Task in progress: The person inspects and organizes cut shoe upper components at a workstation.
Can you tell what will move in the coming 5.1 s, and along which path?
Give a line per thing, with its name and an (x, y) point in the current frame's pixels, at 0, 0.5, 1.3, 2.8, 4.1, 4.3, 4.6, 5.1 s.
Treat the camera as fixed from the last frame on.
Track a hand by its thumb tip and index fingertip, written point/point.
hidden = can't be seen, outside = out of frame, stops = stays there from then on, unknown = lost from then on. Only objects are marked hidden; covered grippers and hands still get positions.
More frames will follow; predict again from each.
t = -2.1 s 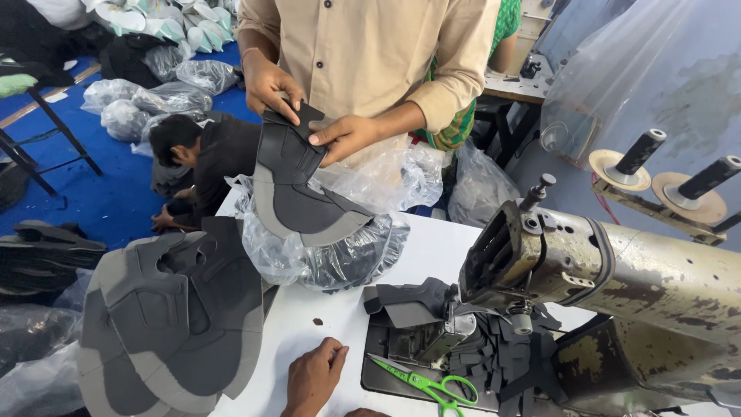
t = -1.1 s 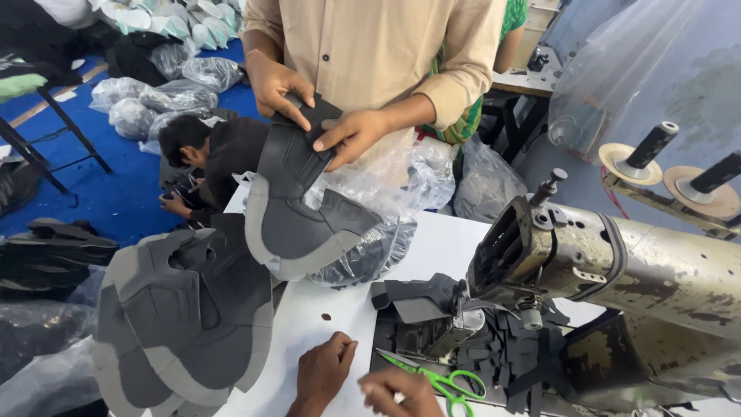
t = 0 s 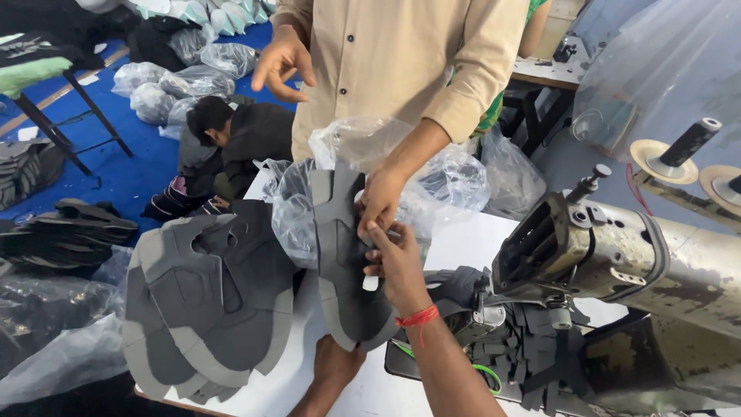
black and grey shoe upper: (350, 261) (346, 268) (384, 382) outside outside (453, 415) (484, 402) (488, 410)
left hand: (364, 339)/(357, 339) (361, 341)/(357, 335) (333, 367)/(334, 338) (368, 375)/(368, 364) (391, 369)/(392, 369) (413, 370)/(411, 358) (446, 362)/(445, 347) (455, 371)/(450, 357)
right hand: (374, 223)/(383, 222) (368, 241)/(373, 238) (417, 378)/(414, 361) (429, 397)/(422, 371) (465, 407)/(455, 380) (473, 402)/(464, 375) (503, 397)/(494, 373) (506, 397)/(495, 373)

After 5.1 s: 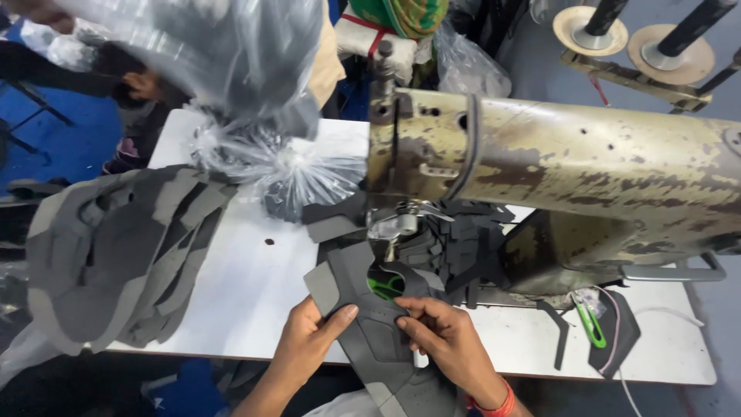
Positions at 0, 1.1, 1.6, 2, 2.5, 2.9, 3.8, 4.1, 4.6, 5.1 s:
black and grey shoe upper: (382, 338) (320, 338) (316, 335) (310, 336) (306, 340) (308, 344) (311, 338) (313, 330) (315, 328) (324, 322)
left hand: (351, 308)/(354, 294) (279, 299)/(287, 300) (259, 289)/(268, 309) (267, 291)/(273, 272) (254, 264)/(259, 257) (264, 276)/(267, 268) (264, 272)/(269, 271) (265, 273)/(269, 274) (275, 299)/(286, 283) (307, 315)/(310, 313)
right hand: (403, 324)/(397, 303) (333, 320)/(332, 301) (332, 323)/(331, 304) (330, 324)/(330, 305) (329, 326)/(328, 308) (331, 325)/(332, 308) (335, 325)/(336, 307) (336, 327)/(335, 308) (338, 326)/(337, 310) (341, 326)/(341, 310)

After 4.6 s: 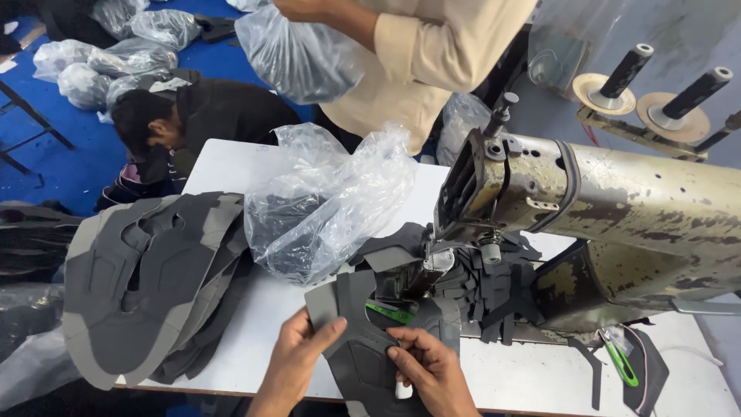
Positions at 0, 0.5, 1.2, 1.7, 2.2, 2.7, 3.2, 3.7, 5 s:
black and grey shoe upper: (373, 353) (376, 348) (369, 346) (344, 344) (314, 348) (301, 359) (308, 357) (332, 350) (335, 294)
left hand: (338, 321)/(343, 306) (361, 340)/(358, 339) (359, 335)/(351, 324) (334, 332)/(328, 326) (300, 352)/(293, 330) (289, 367)/(282, 342) (294, 356)/(283, 329) (316, 343)/(312, 323) (317, 259)/(296, 239)
right hand: (394, 352)/(389, 335) (394, 352)/(391, 336) (398, 350)/(393, 331) (468, 304)/(488, 278) (457, 290)/(479, 267) (459, 276)/(480, 255) (459, 276)/(479, 264) (460, 275)/(479, 254) (459, 273)/(477, 253)

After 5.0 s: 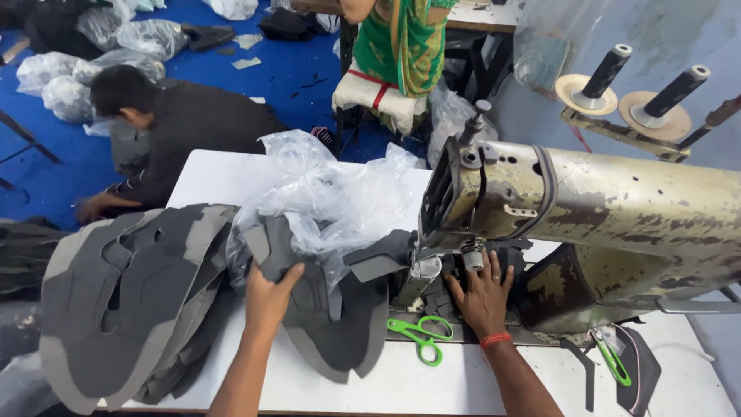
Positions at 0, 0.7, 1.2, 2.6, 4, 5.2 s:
black and grey shoe upper: (322, 303) (386, 377) (395, 365) (387, 374) (392, 377) (385, 362)
left hand: (302, 268)/(280, 248) (361, 377)/(354, 336) (377, 334)/(371, 314) (381, 344)/(372, 318) (355, 331)/(338, 287) (367, 347)/(361, 316)
right hand: (448, 277)/(466, 256) (463, 274)/(472, 260) (495, 354)/(485, 337) (420, 366)/(407, 339) (413, 362)/(406, 340) (409, 359)/(406, 340)

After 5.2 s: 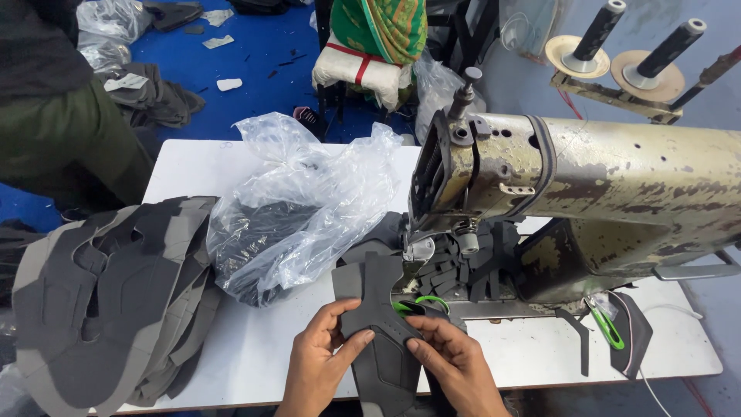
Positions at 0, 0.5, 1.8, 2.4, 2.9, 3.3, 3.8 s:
left hand: (369, 334)/(360, 304) (370, 334)/(361, 303) (368, 338)/(360, 305) (371, 343)/(362, 306) (373, 346)/(363, 309) (371, 343)/(362, 311) (364, 329)/(342, 284)

